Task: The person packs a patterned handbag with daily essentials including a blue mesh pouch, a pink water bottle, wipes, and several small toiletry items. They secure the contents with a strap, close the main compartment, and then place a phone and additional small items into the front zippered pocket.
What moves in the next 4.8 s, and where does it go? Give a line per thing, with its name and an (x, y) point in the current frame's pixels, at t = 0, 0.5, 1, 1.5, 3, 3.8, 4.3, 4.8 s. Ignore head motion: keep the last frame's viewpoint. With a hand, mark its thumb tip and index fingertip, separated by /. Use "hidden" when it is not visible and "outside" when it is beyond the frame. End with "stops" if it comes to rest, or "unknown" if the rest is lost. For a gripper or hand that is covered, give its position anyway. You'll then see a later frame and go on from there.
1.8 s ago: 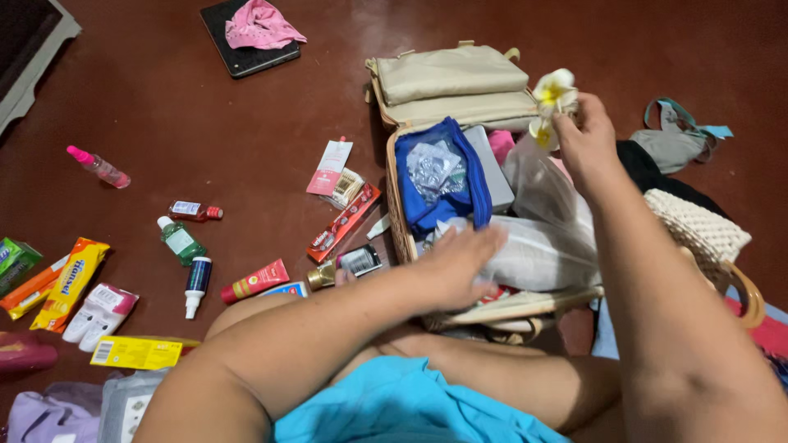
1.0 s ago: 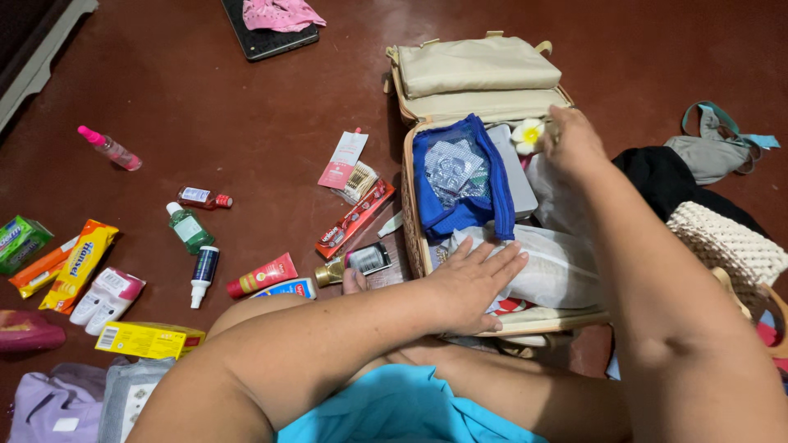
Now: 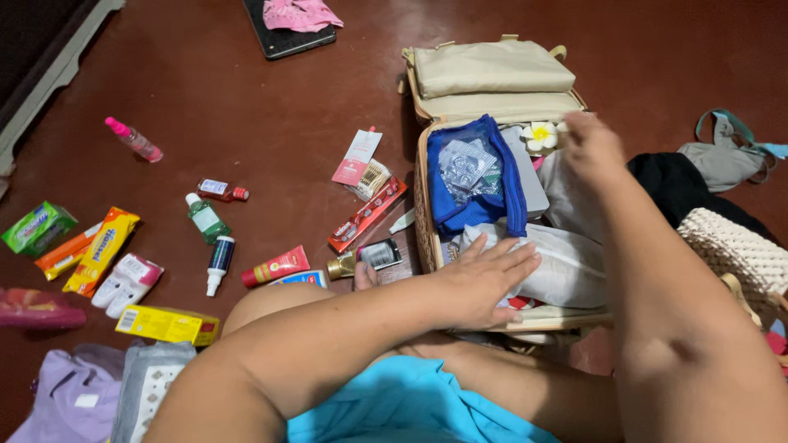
pair of white and yellow flower clips: (545, 134) (564, 137) stops
blue mesh pouch: (474, 174) (474, 174) (484, 163) (498, 166) (537, 174) (549, 180) (544, 179) (553, 175)
white fabric shoe bag with seam: (554, 265) (599, 272) stops
left hand: (513, 320)/(540, 256) (446, 233)/(414, 196) (443, 242)/(432, 223) (435, 253)/(399, 199) (443, 250)/(446, 224) (457, 227)/(460, 226) (444, 225)/(445, 215) (436, 223)/(429, 216)
right hand: (562, 132)/(564, 116) (630, 202)/(641, 180) (436, 220)/(429, 199) (457, 221)/(448, 214) (461, 231)/(456, 231) (474, 237)/(458, 227) (450, 248)/(444, 236) (448, 245)/(443, 239)

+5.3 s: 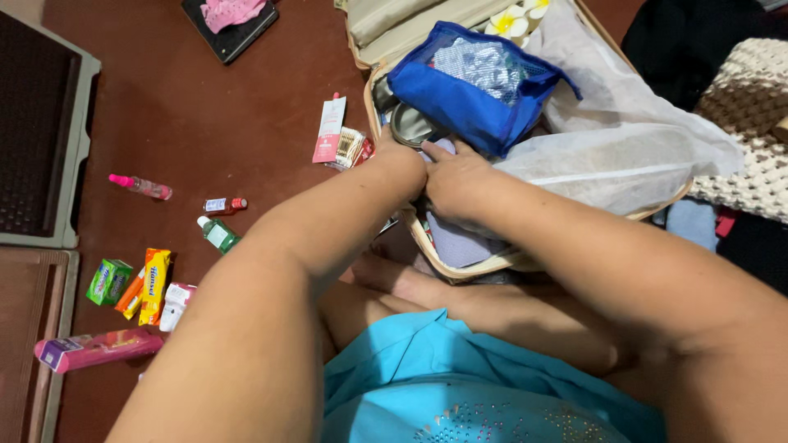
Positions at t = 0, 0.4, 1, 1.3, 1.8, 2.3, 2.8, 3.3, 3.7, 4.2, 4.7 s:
lavender case: (453, 224) (446, 197) (446, 197) (443, 196) (432, 178) (432, 176) (435, 178) (443, 189) (441, 232) stops
beige strap with black buckle prong: hidden hidden hidden hidden hidden hidden hidden (395, 197) (417, 166) (385, 159) (375, 137)
left hand: (405, 206)/(406, 188) (394, 196)/(396, 182) (395, 203)/(397, 190) (394, 198)/(392, 182) (393, 177)/(392, 142) (398, 157)/(397, 149) (397, 162)/(396, 152) (388, 181)/(387, 178) (386, 126)/(387, 133) (379, 123)/(392, 129) (378, 154)/(383, 136)
right hand: (432, 204)/(426, 187) (442, 222)/(431, 198) (438, 222)/(429, 200) (437, 223)/(427, 201) (434, 219)/(428, 214) (430, 219)/(425, 212) (434, 224)/(428, 215) (440, 230)/(433, 222) (434, 190)/(430, 185) (383, 198)/(388, 145) (358, 129)/(378, 125)

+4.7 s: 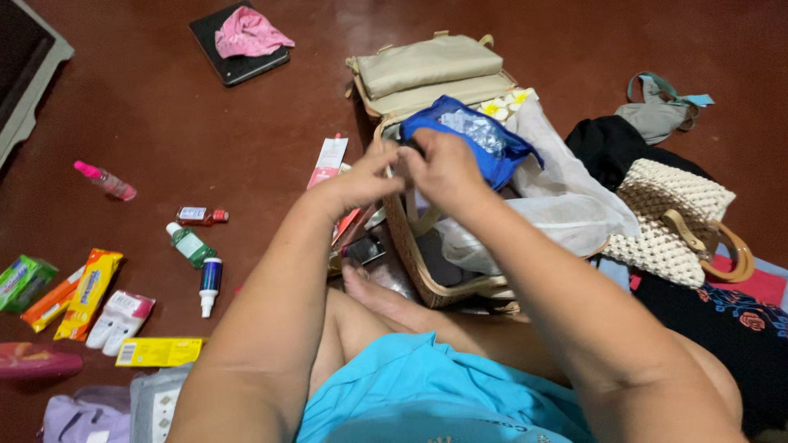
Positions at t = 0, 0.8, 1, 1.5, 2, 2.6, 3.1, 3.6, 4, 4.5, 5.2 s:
blue mesh pouch: (474, 135) (432, 145) (430, 150) (446, 150) (414, 137) stops
white fabric shoe bag: (554, 158) (554, 158) (554, 158) (554, 158) (532, 143) (529, 152) (531, 160) (507, 157) stops
beige strap with black buckle prong: (409, 166) (411, 172) (411, 176) (403, 150) (429, 146) (431, 134) (430, 140) (425, 138) (412, 128) (403, 126) (400, 130)
left hand: (403, 181)/(408, 168) (408, 179)/(410, 187) (409, 183)/(410, 190) (399, 155)/(407, 163) (430, 150)/(435, 153) (431, 145)/(434, 153) (429, 148)/(433, 154) (425, 145)/(428, 153) (411, 135)/(407, 145) (401, 132)/(403, 140) (399, 138)/(400, 143)
right hand: (405, 154)/(420, 156) (451, 154)/(472, 128) (460, 166)/(466, 147) (413, 170)/(406, 144) (531, 131)/(537, 107) (523, 186)/(538, 138) (547, 178)/(557, 180) (545, 174)/(552, 171) (516, 180)/(534, 160) (529, 183)/(528, 180) (536, 176)/(529, 179)

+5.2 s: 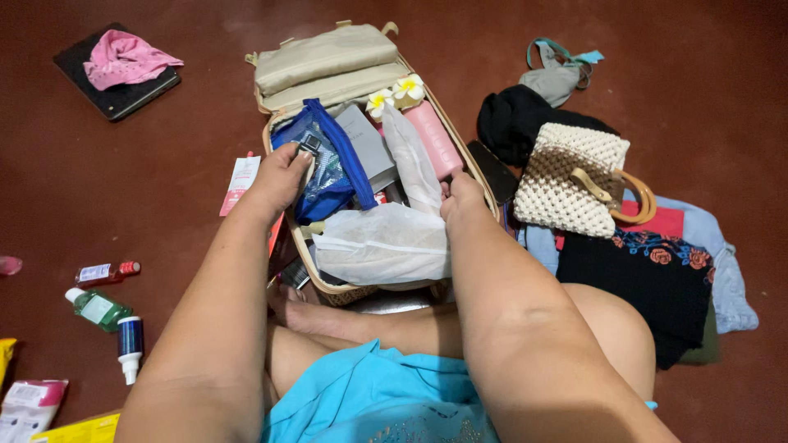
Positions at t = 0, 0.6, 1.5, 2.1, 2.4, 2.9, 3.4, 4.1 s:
pair of white and yellow flower clips: (395, 96) (395, 96) (395, 96) (395, 96) (384, 77) (354, 96) stops
pink water bottle: (433, 138) (433, 138) (433, 138) (434, 128) (423, 101) (398, 91) (401, 100) (402, 98)
beige strap with black buckle prong: (309, 148) (306, 152) (305, 145) (320, 161) hidden hidden hidden hidden
beige strap with black buckle socket: hidden (445, 166) (464, 132) (489, 143) (481, 146) (466, 151) (450, 171) (450, 170)
left hand: (309, 156)/(313, 160) (310, 157)/(315, 158) (308, 155)/(313, 159) (319, 166)/(321, 161) (321, 150)/(319, 146) (433, 117)/(430, 107) (437, 124)/(433, 117) (437, 127)/(434, 119)
right hand: (457, 167)/(452, 170) (432, 165)/(433, 167) (455, 141)/(444, 144) (432, 140)/(439, 155) (402, 138)/(456, 115) (409, 158)/(437, 120) (430, 163)/(429, 154) (433, 183)/(434, 170)

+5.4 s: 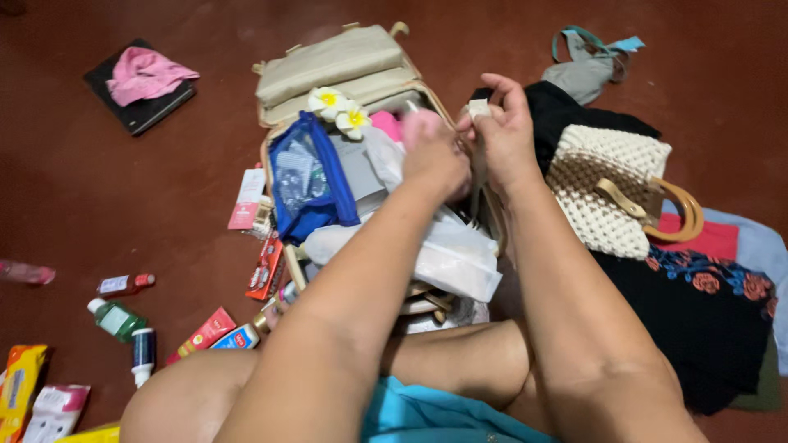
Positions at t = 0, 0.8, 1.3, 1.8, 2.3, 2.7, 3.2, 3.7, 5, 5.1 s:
beige strap with black buckle prong: (293, 265) (293, 265) (293, 265) (272, 222) (276, 216) (269, 212) (232, 163) (353, 166) (366, 183) (366, 182)
beige strap with black buckle socket: (479, 106) (419, 137) (418, 153) (438, 138) (432, 145) (431, 146) (434, 147) (399, 151) (390, 175) (389, 175)
left hand: (456, 161)/(455, 146) (424, 140)/(420, 136) (421, 148)/(415, 140) (284, 229)/(288, 205) (298, 228)/(294, 209) (288, 219)/(289, 209) (239, 162)/(239, 157) (360, 166)/(368, 159) (368, 182)/(373, 161) (368, 182)/(373, 161)
right hand: (473, 123)/(483, 86) (444, 155)/(449, 118) (428, 160)/(431, 169) (444, 144)/(445, 155) (437, 151)/(438, 163) (438, 152)/(438, 164) (439, 154)/(439, 164) (410, 150)/(410, 161) (394, 171)/(398, 182) (394, 171)/(398, 182)

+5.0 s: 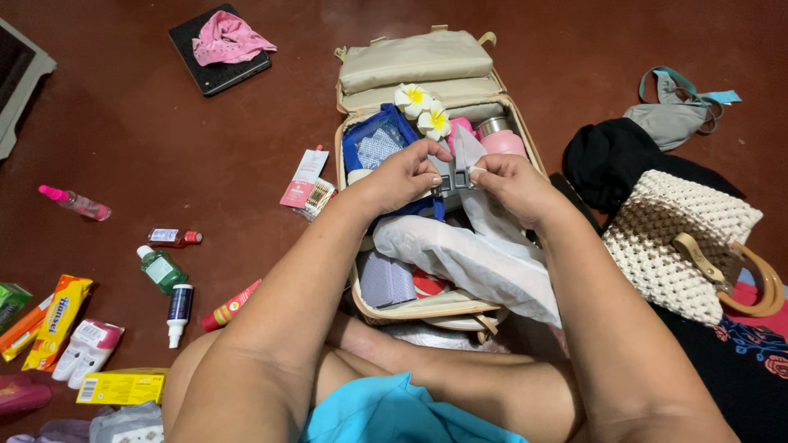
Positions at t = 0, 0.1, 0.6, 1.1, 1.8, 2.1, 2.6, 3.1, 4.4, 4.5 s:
white fabric shoe bag with seam: (468, 262) (468, 262) (468, 262) (468, 262) (468, 257) (437, 266) (448, 269) (443, 267) (455, 267) (457, 267)
left hand: (440, 182)/(450, 162) (440, 182)/(450, 162) (442, 181)/(450, 161) (444, 179)/(459, 143) (429, 250)/(428, 213) (405, 234)/(401, 221) (439, 289)/(435, 220) (494, 303)/(502, 262) (417, 292)/(423, 233) (419, 295)/(428, 238)
right hand: (470, 176)/(471, 187) (470, 176)/(471, 187) (464, 180)/(466, 191) (458, 179)/(462, 190) (530, 259)/(505, 232) (488, 240)/(491, 229) (478, 283)/(469, 225) (549, 269)/(534, 231) (505, 263)/(503, 246) (502, 267)/(497, 247)

